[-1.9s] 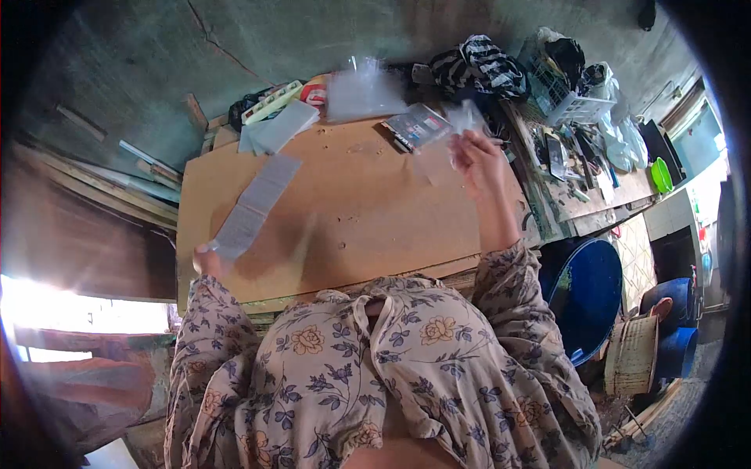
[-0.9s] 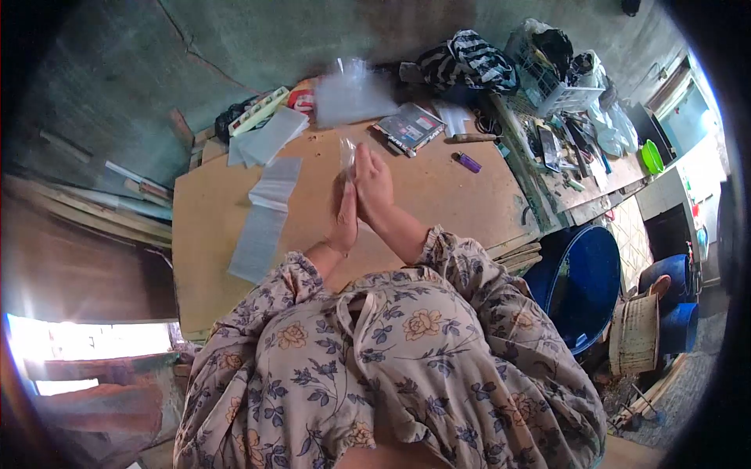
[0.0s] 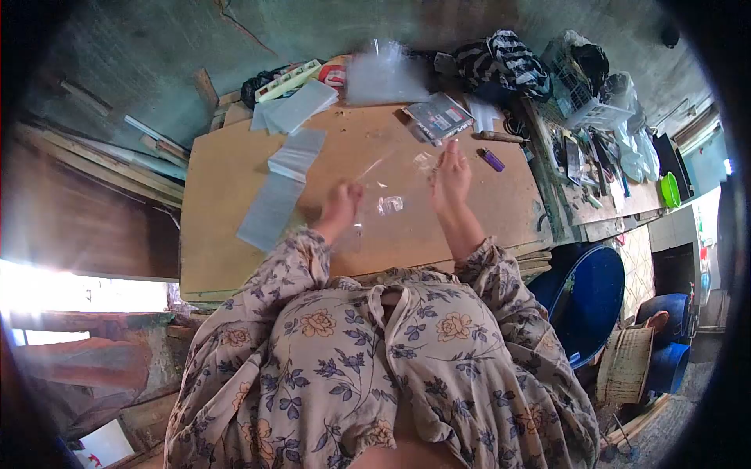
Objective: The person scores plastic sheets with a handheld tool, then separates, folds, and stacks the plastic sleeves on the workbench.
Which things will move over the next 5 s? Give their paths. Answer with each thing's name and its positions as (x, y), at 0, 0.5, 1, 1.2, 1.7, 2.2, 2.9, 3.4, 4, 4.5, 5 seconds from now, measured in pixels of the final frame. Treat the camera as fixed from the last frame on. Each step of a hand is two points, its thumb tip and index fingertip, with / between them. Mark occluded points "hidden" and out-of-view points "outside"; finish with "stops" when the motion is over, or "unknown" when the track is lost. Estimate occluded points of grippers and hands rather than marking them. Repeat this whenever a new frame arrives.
long clear plastic sleeve: (391, 193) (386, 209) (379, 195) (395, 196) (384, 201) (392, 207) stops
stack of small plastic bags: (483, 113) (483, 113) (483, 113) (483, 113) (483, 113) (483, 113) (483, 113) (484, 111) (476, 89) (431, 113) (429, 115)
left hand: (357, 190)/(359, 191) (326, 195)/(324, 193) (320, 163)/(309, 161) (362, 208)/(356, 190) (356, 225)/(351, 195) (343, 204)/(335, 175) (347, 204)/(344, 173) (342, 206)/(341, 175) stops
right hand: (452, 140)/(443, 153) (461, 172)/(454, 184) (451, 192)/(460, 188) (452, 195)/(463, 180) (430, 186)/(430, 167) (412, 200)/(414, 179) (442, 124)/(448, 115) (482, 123)/(495, 124) (481, 93)/(485, 94) (433, 117)/(435, 118) (439, 111)/(438, 111)

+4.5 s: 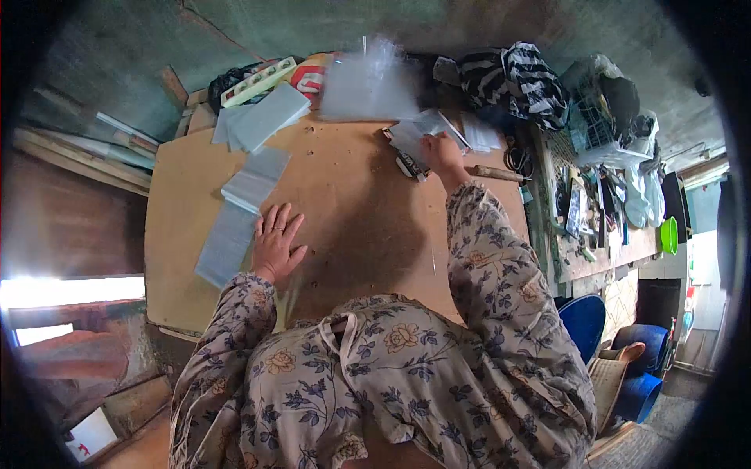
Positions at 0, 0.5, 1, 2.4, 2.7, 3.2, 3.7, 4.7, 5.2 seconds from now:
small clear plastic bag: hidden hidden hidden (391, 218) (372, 220) (373, 210) (387, 203) (397, 237) (419, 239)
left hand: (301, 248)/(299, 216) (300, 247)/(298, 216) (299, 247)/(297, 215) (380, 213)/(374, 217) (369, 204)/(365, 206) (349, 191)/(345, 192) (372, 197)/(365, 197) (363, 217)/(375, 194) (405, 231)/(413, 213)
right hand: (422, 142)/(424, 141) (430, 137)/(429, 135) (425, 137)/(426, 133) (418, 218)/(416, 213) (425, 202)/(424, 202) (435, 137)/(435, 138) (403, 204)/(405, 198) (416, 277)/(428, 256) (425, 257)/(435, 238)

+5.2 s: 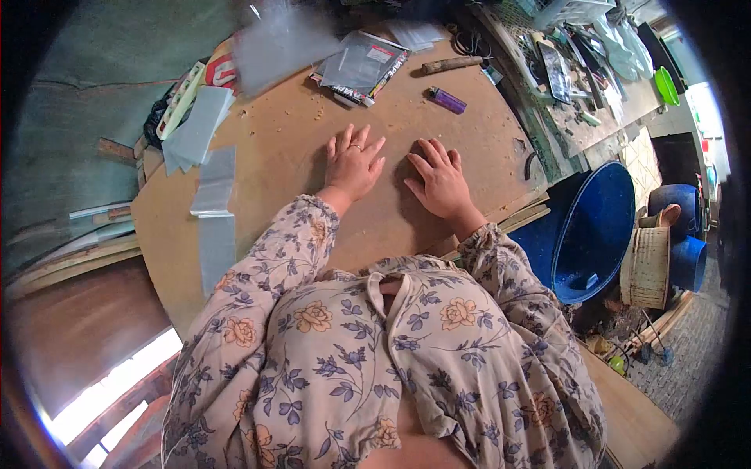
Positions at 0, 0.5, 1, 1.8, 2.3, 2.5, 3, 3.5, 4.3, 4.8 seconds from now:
thin curved black scoring tool: (529, 164) (529, 164) (529, 164) (528, 161) (529, 161) (520, 150) (399, 152) (396, 152) (438, 128) (464, 125)
right hand: (411, 180)/(413, 156) (416, 173)/(419, 148) (415, 174)/(418, 150) (524, 169)/(528, 168) (526, 166)/(531, 171) (518, 156)/(518, 157) (410, 160)/(411, 157) (409, 159)/(410, 156) (442, 142)/(442, 142) (467, 138)/(467, 139)

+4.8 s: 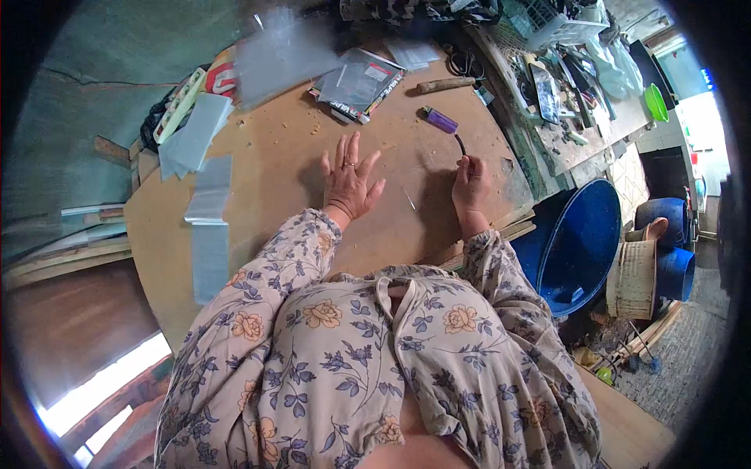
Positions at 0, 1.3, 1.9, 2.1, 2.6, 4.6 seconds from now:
thin curved black scoring tool: (461, 145) (464, 170) (462, 173) (463, 171) (470, 165) (269, 213)
left hand: (378, 177)/(377, 148) (228, 253)/(218, 227) (322, 212)/(319, 178) (289, 237)/(292, 205) (231, 264)/(228, 251) (244, 245)/(235, 227)
right hand: (464, 157)/(464, 159) (466, 177)/(468, 180) (467, 182)/(470, 179) (467, 182)/(472, 172) (473, 177)/(477, 168) (301, 208)/(296, 201)

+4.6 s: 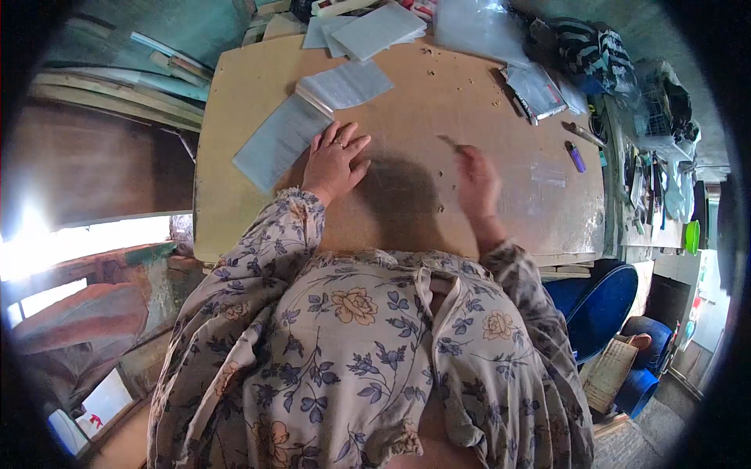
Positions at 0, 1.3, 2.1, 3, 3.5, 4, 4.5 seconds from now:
long clear plastic sleeve: (452, 170) (452, 170) (452, 170) (452, 170) (452, 170) (452, 170) (469, 169)
thin curved black scoring tool: (451, 143) (392, 152) (449, 133) (606, 224) (603, 229) (607, 238) (607, 238)
left hand: (364, 162)/(365, 138) (363, 166)/(368, 141) (367, 165)/(368, 140) (372, 173)/(382, 138) (371, 184)/(367, 148) (406, 211)/(405, 196) (410, 162)/(404, 161)
right hand: (462, 159)/(462, 150) (406, 156)/(401, 151) (455, 144)/(457, 139) (598, 224)/(600, 225) (593, 229)/(595, 230) (541, 225)/(548, 206) (550, 178)/(550, 173)

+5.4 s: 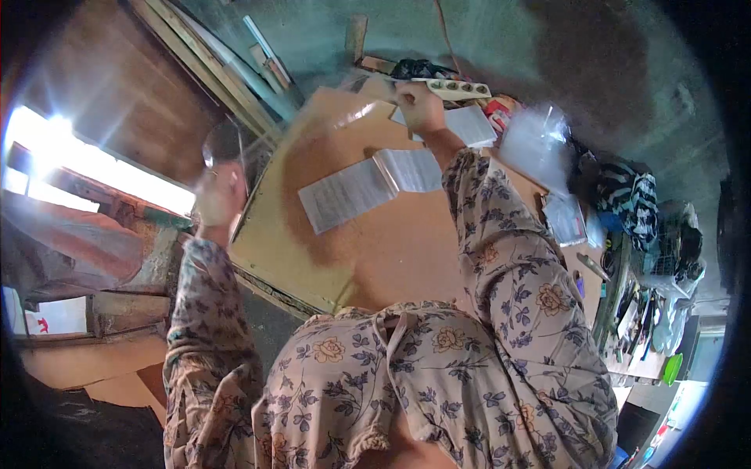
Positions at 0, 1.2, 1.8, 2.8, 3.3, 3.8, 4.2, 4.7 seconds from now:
stack of long plastic sleeves: (378, 178) (463, 272) (507, 283) (474, 220) (475, 203) (472, 225) stops
long clear plastic sleeve: (299, 127) (319, 220) stops
long clear plastic sleeve: hidden hidden hidden (625, 258) (591, 283) (514, 299) (482, 296) (480, 292)
left hand: (235, 173)/(234, 165) (406, 269)/(395, 234) (478, 257)/(478, 258) (417, 176)/(410, 174) (484, 203)/(467, 159) (515, 224)/(520, 233) (474, 263)/(470, 254) (459, 263)/(455, 252)
right hand: (400, 92)/(399, 89) (499, 287)/(497, 281) (486, 304)/(485, 290) (645, 292)/(641, 295) (632, 284)/(629, 292) (599, 273)/(598, 280) (584, 276)/(580, 283) (578, 287)/(575, 292)

